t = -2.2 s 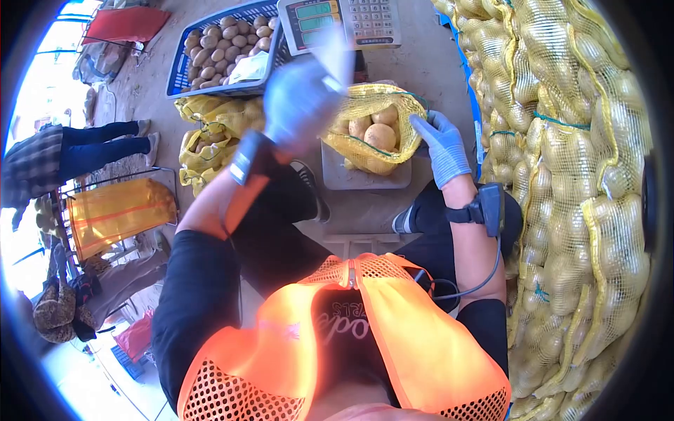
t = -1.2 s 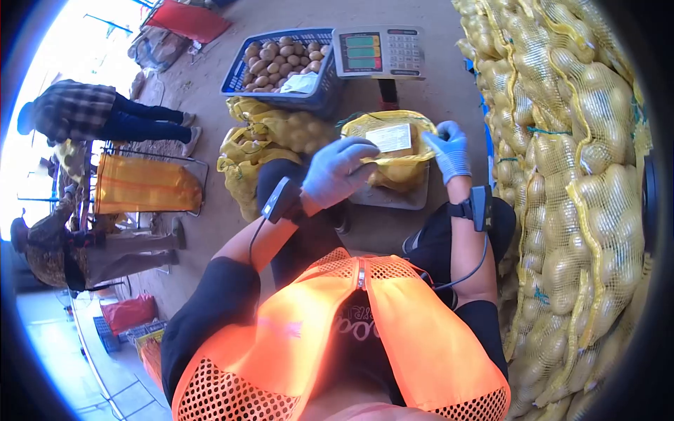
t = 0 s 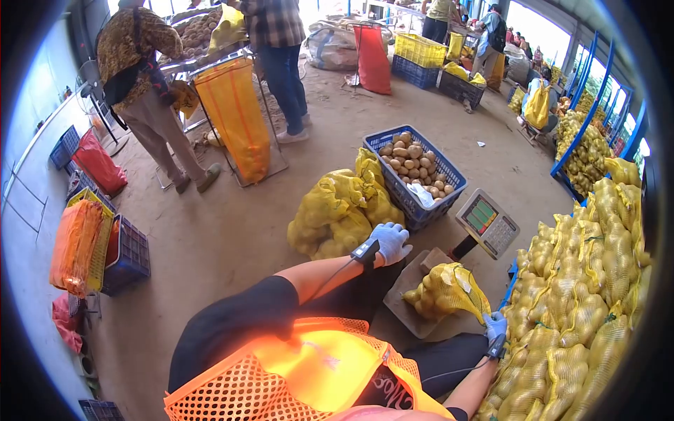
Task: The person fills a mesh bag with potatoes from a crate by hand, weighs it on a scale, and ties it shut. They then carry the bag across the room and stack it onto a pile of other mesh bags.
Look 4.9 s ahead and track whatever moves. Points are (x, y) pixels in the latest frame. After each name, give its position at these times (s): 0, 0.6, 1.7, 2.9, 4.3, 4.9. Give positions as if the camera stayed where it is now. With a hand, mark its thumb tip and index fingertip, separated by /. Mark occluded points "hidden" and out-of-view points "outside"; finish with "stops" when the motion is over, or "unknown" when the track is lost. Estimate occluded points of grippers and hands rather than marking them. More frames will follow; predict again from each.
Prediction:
yellow mesh potato bag with green drawstring: (444, 293) (447, 291) (447, 291) (487, 297) (449, 285) (467, 297)
left hand: (409, 247)/(404, 239) (405, 243)/(399, 236) (406, 242)/(400, 236) (502, 246)/(495, 255) (458, 339)/(464, 336) (480, 301)/(484, 294)
right hand: (482, 315)/(486, 318) (504, 308)/(494, 319) (501, 311)/(498, 321) (517, 276)/(525, 264) (455, 276)/(458, 272) (439, 276)/(443, 271)

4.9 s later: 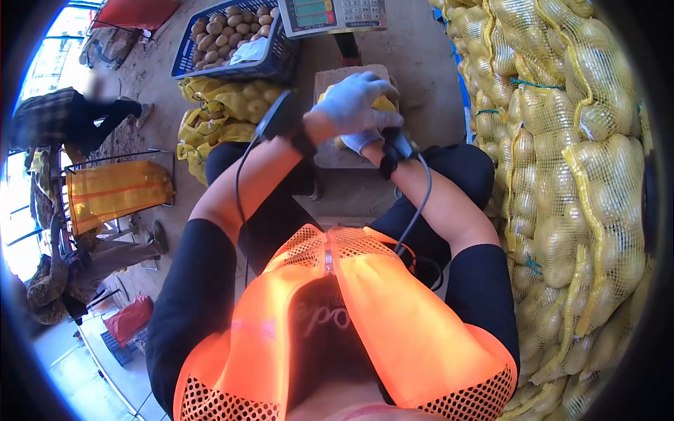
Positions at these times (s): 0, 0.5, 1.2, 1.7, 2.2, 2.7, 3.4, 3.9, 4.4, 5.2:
yellow mesh potato bag with green drawstring: (377, 114) (379, 118) (347, 118) (351, 130) (354, 116) (349, 109) (358, 119) (362, 118) (359, 114) (359, 112)
left hand: (388, 117)/(388, 100) (395, 93)/(398, 88) (323, 181)/(310, 187) (379, 58)/(378, 61) (311, 80)/(310, 85) (352, 144)/(355, 136) (348, 107)/(345, 105) (354, 97)/(355, 102) (357, 110)/(358, 117) (54, 235)/(55, 211)
right hand: (330, 113)/(332, 101) (333, 120)/(336, 110) (375, 73)/(363, 78) (376, 68)/(358, 102) (358, 109)/(364, 92) (370, 69)/(351, 81) (358, 100)/(360, 90) (357, 89)/(357, 89) (354, 96)/(358, 95) (392, 49)/(396, 36)

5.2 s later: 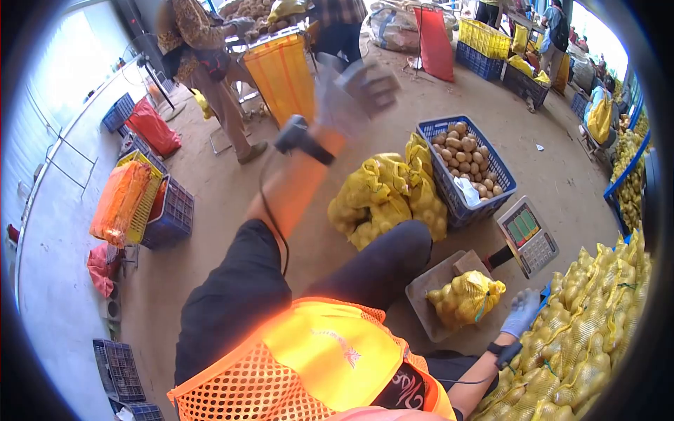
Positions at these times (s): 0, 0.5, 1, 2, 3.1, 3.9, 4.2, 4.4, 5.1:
yellow mesh potato bag with green drawstring: (463, 299) (463, 299) (463, 299) (463, 299) (463, 299) (463, 299) (463, 299) (463, 294) (488, 295)
left hand: (356, 75)/(382, 78) (314, 29)/(325, 10) (392, 116)/(410, 118) (413, 258)/(427, 236) (369, 301)/(390, 287) (429, 240)/(431, 229) (407, 282)/(421, 271) (417, 267)/(429, 261) (463, 250)/(464, 249)
right hand: (527, 296)/(533, 292) (588, 313)/(585, 296) (552, 311)/(552, 308) (490, 370)/(498, 374) (424, 382)/(454, 382) (486, 362)/(496, 364) (468, 325)/(491, 323) (472, 298)/(494, 289) (518, 284)/(515, 285)

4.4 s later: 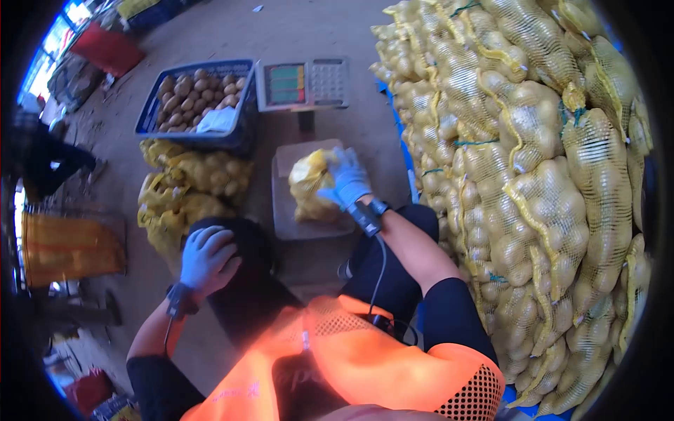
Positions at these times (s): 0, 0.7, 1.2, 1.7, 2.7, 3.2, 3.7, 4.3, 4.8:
yellow mesh potato bag with green drawstring: (316, 186) (330, 167) (375, 13) outside hidden outside outside outside outside
left hand: (237, 261)/(234, 247) (251, 188)/(253, 182) (410, 45)/(414, 70) unknown
right hand: (320, 190)/(327, 159) (336, 139)/(333, 144) unknown

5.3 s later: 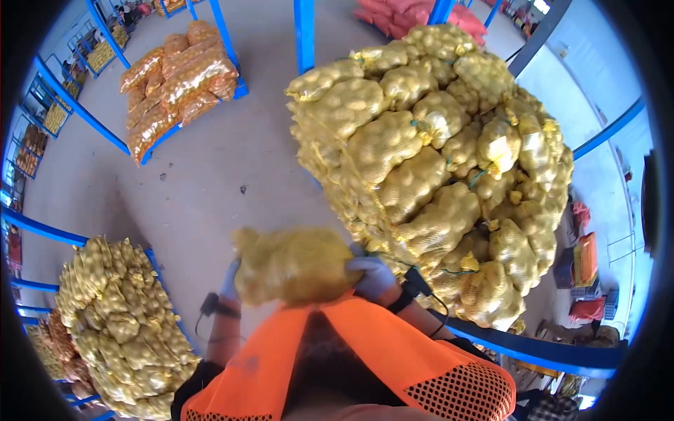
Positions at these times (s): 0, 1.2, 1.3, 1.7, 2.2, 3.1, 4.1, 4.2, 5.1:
yellow mesh potato bag with green drawstring: (295, 265) (340, 102) (336, 100) (331, 104) (329, 94) (327, 91) (320, 77) stops
yellow mesh potato bag: (499, 144) (499, 144) (499, 144) (499, 144) (499, 144) (499, 144) (500, 144) (499, 145) (474, 177)
left hand: (240, 251)/(258, 247) (303, 60)/(303, 61) (305, 52)/(306, 56) (299, 62)/(301, 72) (328, 57)/(334, 53) (349, 114)/(362, 99) (507, 115)/(503, 127) (504, 117)/(503, 131) (471, 139)/(468, 134)
right hand: (348, 267)/(341, 252) (355, 79)/(366, 76) (359, 75)/(369, 79) (343, 75)/(356, 81) (335, 66)/(350, 69) (310, 294)/(309, 298) (488, 145)/(515, 160) (487, 148)/(513, 163) (477, 201)/(489, 218)

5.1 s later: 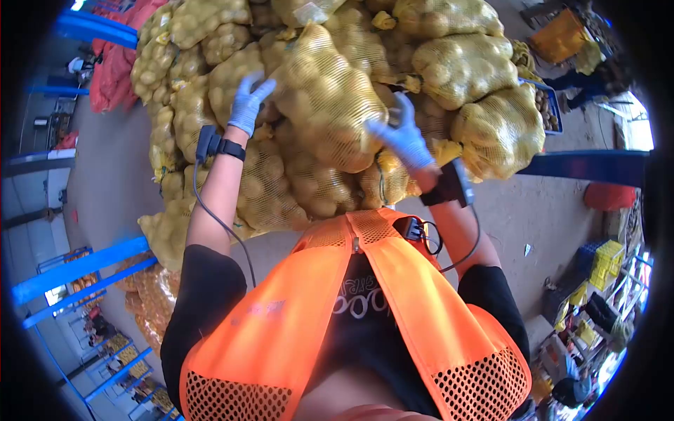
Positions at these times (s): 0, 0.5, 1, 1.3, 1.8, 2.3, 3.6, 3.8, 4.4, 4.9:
yellow mesh potato bag: (329, 100) (325, 114) (387, 154) (383, 155) (374, 158) (377, 166) (376, 159) (376, 158) (380, 163) (367, 159)
left hand: (272, 81)/(265, 75) (255, 80)/(263, 77) (335, 187)/(331, 179) (333, 170)/(332, 161) (340, 176)/(315, 167) (340, 175)/(303, 161) (369, 154)/(353, 135) (369, 151)/(354, 131) (366, 159)/(356, 142) (329, 106)/(332, 95)
right hand: (366, 126)/(398, 97) (374, 158)/(386, 113) (462, 131)/(458, 115) (463, 145)/(456, 133) (460, 130)/(456, 124) (402, 183)/(407, 150) (375, 150)/(378, 126) (377, 149)/(379, 122) (376, 162)/(382, 135) (379, 167)/(390, 154)

